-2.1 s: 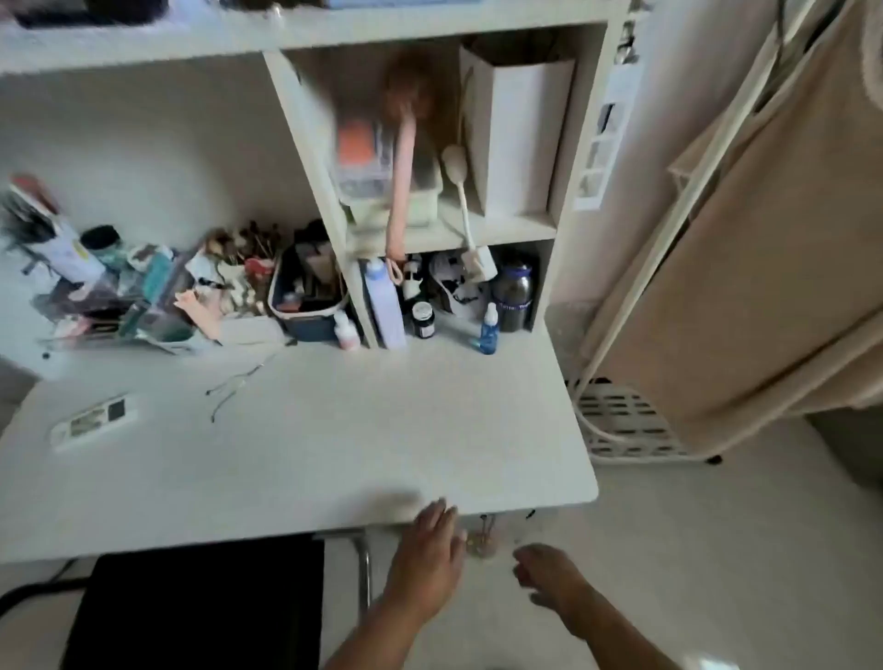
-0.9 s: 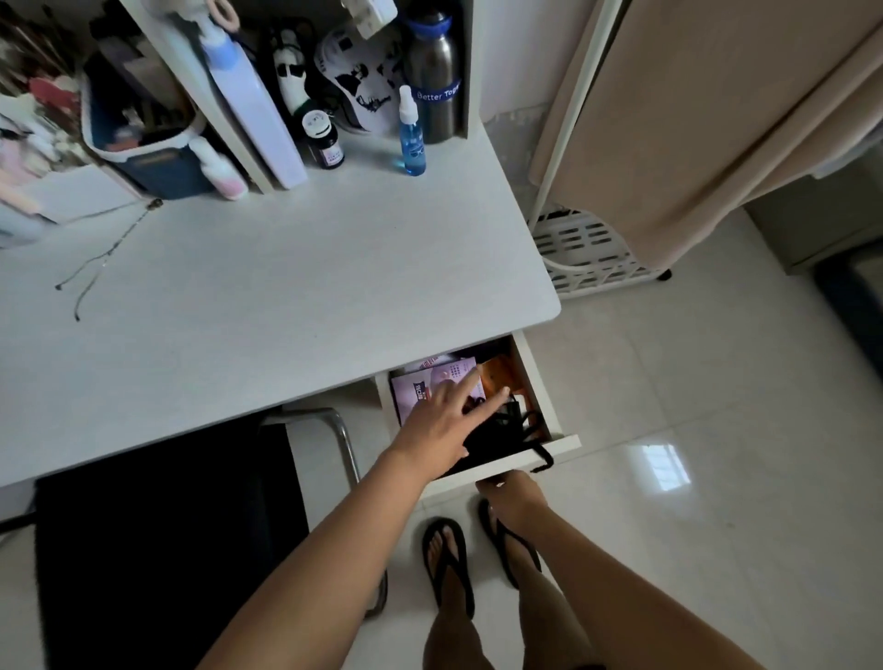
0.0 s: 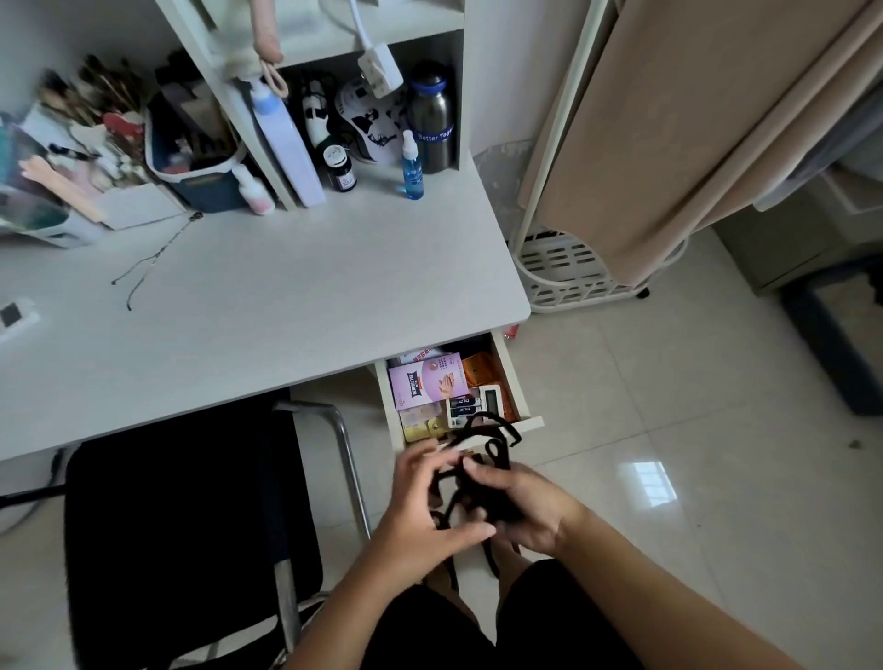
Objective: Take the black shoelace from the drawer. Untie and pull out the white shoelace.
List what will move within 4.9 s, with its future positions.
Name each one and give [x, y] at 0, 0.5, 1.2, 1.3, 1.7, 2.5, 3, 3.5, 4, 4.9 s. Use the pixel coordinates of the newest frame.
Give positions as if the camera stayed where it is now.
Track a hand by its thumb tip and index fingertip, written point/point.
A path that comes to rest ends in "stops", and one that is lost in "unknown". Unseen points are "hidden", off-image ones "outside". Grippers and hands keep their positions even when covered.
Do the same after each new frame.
white desk drawer: [453, 394] [453, 394] [453, 394] [453, 394] [453, 394] [453, 394] [444, 349] [417, 374] [383, 405] hidden
black shoelace bundle: [483, 477] [595, 479] [600, 571] [638, 541] [527, 501] [545, 444] [534, 456] [493, 407] [386, 584] outside
left hand: [485, 532]/[456, 437] [460, 430]/[469, 423] [551, 485]/[544, 462] [523, 466]/[530, 482] [511, 447]/[529, 454] [490, 452]/[499, 466] [378, 369]/[427, 367] [408, 359]/[427, 359] [289, 668]/[296, 659] outside
right hand: [458, 475]/[442, 478] [563, 438]/[580, 469] [526, 508]/[569, 548] [549, 499]/[594, 537] [539, 436]/[478, 469] [541, 396]/[555, 421] [520, 427]/[538, 440] [478, 382]/[495, 393] [350, 566]/[373, 569] outside

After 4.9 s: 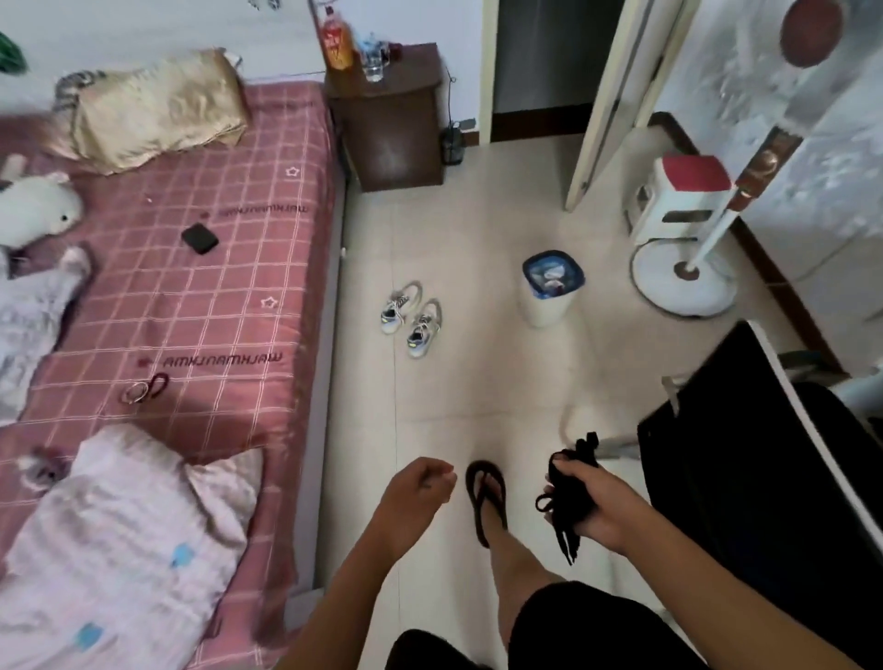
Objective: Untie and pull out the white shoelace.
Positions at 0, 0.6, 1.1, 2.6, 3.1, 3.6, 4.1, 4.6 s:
black shoelace bundle: [570, 495] [463, 263] [452, 269] [479, 288] stops
white and purple sneaker: [400, 307] [400, 307] [400, 307] [425, 312] stops
white and purple sneaker: [425, 329] [425, 329] [425, 329] [456, 306] [451, 299] stops
white shoelace: [400, 305] [400, 305] [400, 305] [400, 305] [431, 314] stops
left hand: [451, 477]/[454, 475] [401, 254]/[401, 252] [423, 277]/[423, 279] [418, 321]/[416, 316] [420, 307]/[421, 313] [415, 292]/[415, 292] [430, 312]/[426, 310] [425, 309]/[426, 313]
right hand: [552, 467]/[549, 467] [458, 254]/[457, 257] [452, 265]/[452, 266] [465, 312]/[471, 299] [427, 313]/[431, 312] stops

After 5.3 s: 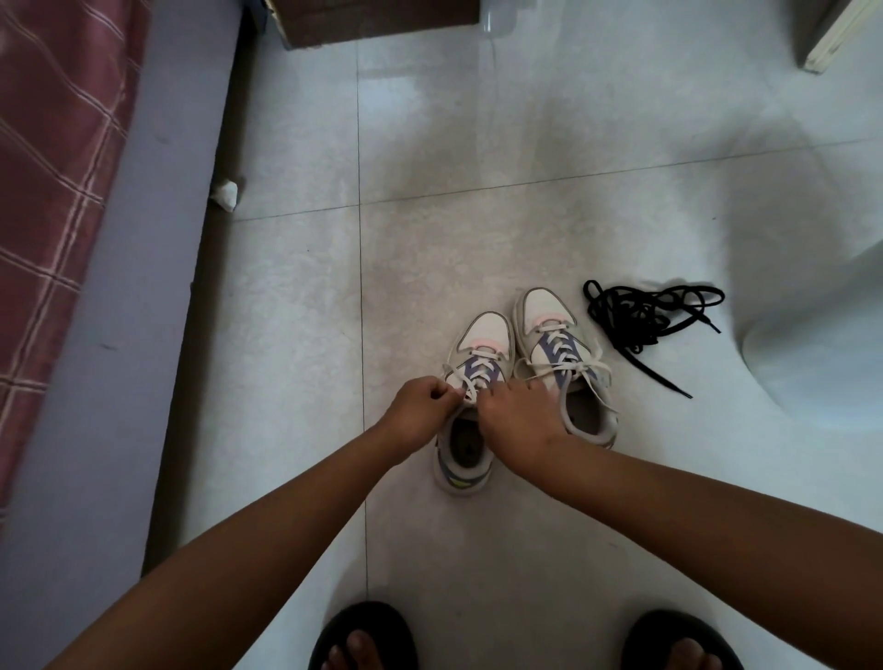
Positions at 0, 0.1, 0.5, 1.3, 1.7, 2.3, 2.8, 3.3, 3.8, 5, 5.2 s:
white and purple sneaker: [473, 401] [473, 401] [473, 401] [473, 401] [430, 401] [473, 412] [473, 412] [474, 401] [480, 388] [485, 400] [487, 399]
white shoelace: [476, 380] [474, 384] [473, 391] [475, 393] [435, 391] [483, 392] [480, 382] [478, 372] [478, 372] [485, 380] [485, 381]
left hand: [460, 386]/[457, 405] [458, 391]/[454, 409] [445, 398]/[437, 418] [452, 381]/[445, 391] [354, 385]/[351, 394] [302, 282]/[310, 296] [458, 391]/[452, 370] [469, 408]/[447, 352] [452, 410]/[465, 393] [447, 403]/[437, 419] [485, 411]/[463, 411]
right hand: [482, 406]/[486, 392] [483, 399]/[487, 395] [510, 387]/[531, 398] [494, 413]/[499, 424] [648, 426]/[662, 437] [780, 305]/[797, 307] [535, 370]/[550, 337] [491, 405]/[504, 385] [510, 418]/[500, 403] [540, 401]/[550, 386] [508, 411]/[521, 401]

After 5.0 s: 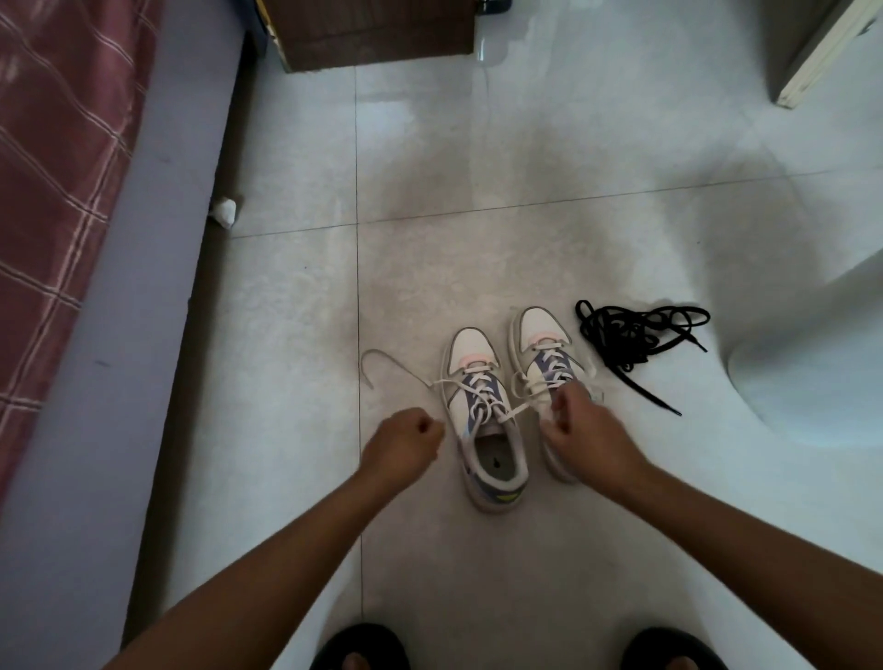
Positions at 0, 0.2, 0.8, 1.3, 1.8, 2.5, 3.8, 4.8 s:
white and purple sneaker: [483, 417] [484, 416] [471, 414] [475, 424] [469, 449] [459, 430] stops
white shoelace: [483, 398] [482, 398] [469, 418] [471, 413] [470, 439] [469, 426] [453, 414] [453, 397]
left hand: [445, 420]/[435, 436] [482, 428]/[460, 428] [435, 492]/[363, 414] [447, 467]/[426, 414] [455, 477]/[414, 502] [422, 431]/[424, 420] [389, 419]/[378, 441] [293, 389]/[284, 390]
right hand: [537, 418]/[546, 403] [505, 428]/[517, 418] [531, 474]/[574, 398] [518, 470]/[534, 434] [490, 468]/[506, 466] [517, 436]/[516, 427] [496, 401]/[506, 414] [593, 294]/[595, 290]

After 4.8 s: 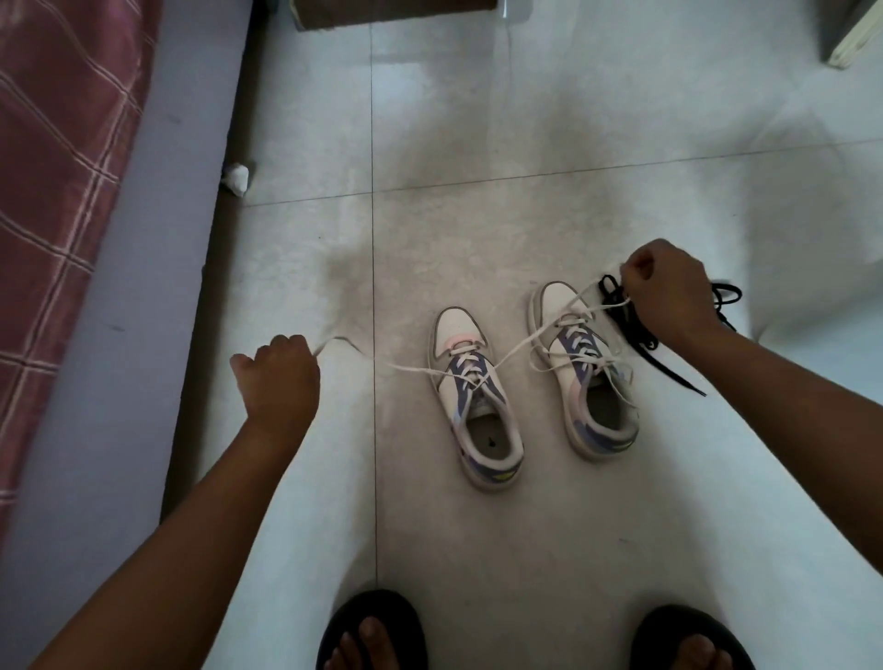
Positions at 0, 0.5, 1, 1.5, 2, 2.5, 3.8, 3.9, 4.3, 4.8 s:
white and purple sneaker: [473, 397] [473, 394] [481, 404] [497, 405] [495, 406] [495, 406] [495, 406] [495, 406] [489, 384] [484, 377]
white shoelace: [470, 372] [469, 369] [481, 382] [493, 377] [506, 393] [503, 382] [490, 391] [489, 388] [487, 364] [489, 364]
left hand: [309, 360]/[299, 361] [480, 395]/[462, 373] [459, 407]/[465, 383] [472, 407]/[470, 400] [369, 419]/[364, 451] [491, 384]/[477, 387] [479, 390]/[469, 406] [484, 391]/[476, 402] [464, 375]/[454, 391] [470, 372]/[465, 385]
right hand: [621, 267]/[623, 263] [477, 390]/[482, 364] [506, 398]/[498, 377] [505, 415]/[493, 388] [586, 345]/[579, 381] [530, 378]/[530, 376] [502, 386]/[525, 401] [503, 385]/[519, 394] [509, 367]/[534, 390] [515, 355]/[519, 365]

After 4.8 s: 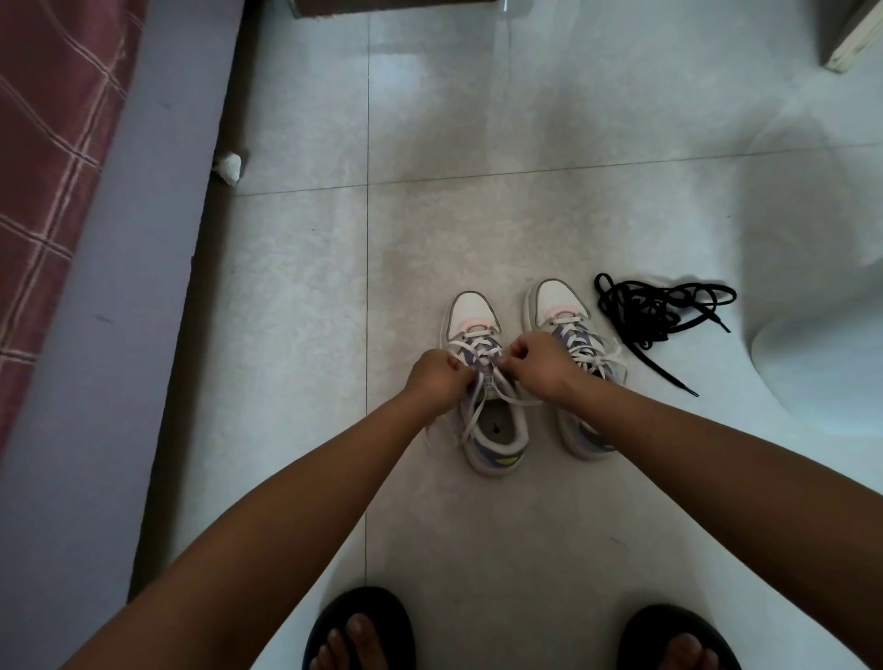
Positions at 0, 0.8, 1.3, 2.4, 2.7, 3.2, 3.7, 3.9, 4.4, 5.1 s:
white and purple sneaker: [483, 383] [483, 383] [483, 383] [483, 383] [463, 358] [483, 370] [488, 387] [488, 390] [492, 393] [490, 427]
white shoelace: [483, 361] [487, 355] [482, 351] [452, 334] [446, 328] [485, 354] [485, 354] [485, 354] [489, 367] [492, 391]
left hand: [464, 369]/[458, 382] [409, 355]/[405, 346] [467, 358]/[457, 369] [365, 361]/[368, 340] [387, 310]/[399, 320] [472, 370]/[455, 354] [450, 382]/[439, 354] [444, 388]/[464, 365] [458, 389]/[459, 381] [446, 339]/[433, 390]
right hand: [509, 352]/[513, 362] [563, 321]/[565, 305] [505, 348]/[521, 363] [605, 288]/[606, 276] [463, 369]/[476, 344] [489, 374]/[502, 356] [514, 389]/[512, 368] [516, 395]/[500, 375] [513, 397]/[502, 389] [502, 362]/[509, 407]

